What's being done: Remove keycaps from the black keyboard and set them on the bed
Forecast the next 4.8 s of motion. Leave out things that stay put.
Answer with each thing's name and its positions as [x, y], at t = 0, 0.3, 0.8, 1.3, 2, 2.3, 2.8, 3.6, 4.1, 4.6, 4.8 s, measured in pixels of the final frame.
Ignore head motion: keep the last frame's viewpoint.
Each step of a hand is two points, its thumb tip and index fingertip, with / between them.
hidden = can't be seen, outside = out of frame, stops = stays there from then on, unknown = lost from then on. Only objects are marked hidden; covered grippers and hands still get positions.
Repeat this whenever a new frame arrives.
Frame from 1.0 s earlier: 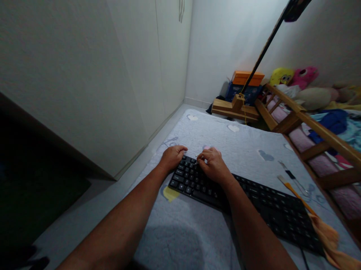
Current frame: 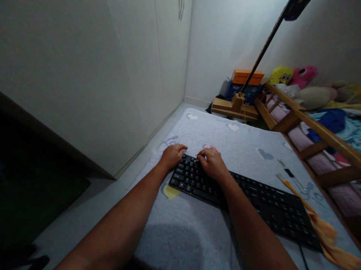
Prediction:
thin cotton swab: [198, 157] [198, 157] [197, 156] [194, 156] [189, 153] [188, 154] hidden hidden hidden hidden hidden
right hand: [199, 156]/[197, 159] [200, 155]/[197, 159] [198, 154]/[195, 157] [194, 157]/[192, 159] [189, 153]/[187, 154] [189, 155]/[187, 156] [186, 156]/[183, 156] [185, 156]/[181, 156] [185, 155]/[181, 154] [186, 153]/[183, 153] [187, 153]/[184, 153]

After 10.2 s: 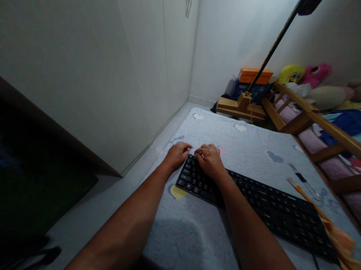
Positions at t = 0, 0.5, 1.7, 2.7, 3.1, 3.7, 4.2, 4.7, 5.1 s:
thin cotton swab: [195, 154] [192, 154] [192, 154] [195, 155] [194, 155] [194, 155] [194, 154] [210, 151] [210, 152]
right hand: [196, 153]/[193, 155] [195, 154]/[191, 154] [194, 154]/[191, 154] [197, 153]/[194, 156] [195, 155]/[192, 158] [191, 156]/[187, 155] [196, 153]/[192, 155] [215, 146]/[213, 150] [220, 149]/[217, 151]

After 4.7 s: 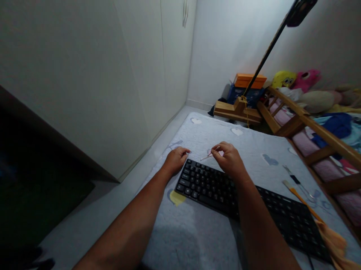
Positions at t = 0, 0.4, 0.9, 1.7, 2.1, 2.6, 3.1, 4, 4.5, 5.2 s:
thin cotton swab: [208, 156] [208, 157] [207, 158] [220, 153] [285, 173] hidden hidden hidden hidden hidden
wire keycap puller with black handle: [295, 179] [295, 179] [295, 179] [295, 179] [295, 179] [295, 179] [295, 179] [296, 180] [278, 161] [211, 159]
left hand: [186, 156]/[190, 153] [187, 156]/[191, 154] [187, 156]/[190, 154] [187, 156]/[190, 154] [189, 156]/[190, 154] [189, 156]/[189, 154] [189, 156]/[189, 154] [189, 156]/[189, 153] [188, 149]/[187, 145] [195, 159]/[197, 153]
right hand: [213, 151]/[210, 155] [218, 154]/[214, 155] [216, 155]/[212, 155] [228, 157]/[225, 157] [289, 179]/[287, 181] [307, 195]/[304, 197] [302, 199]/[304, 204] [311, 196]/[309, 198] [297, 176]/[294, 178] [229, 158]/[228, 160]

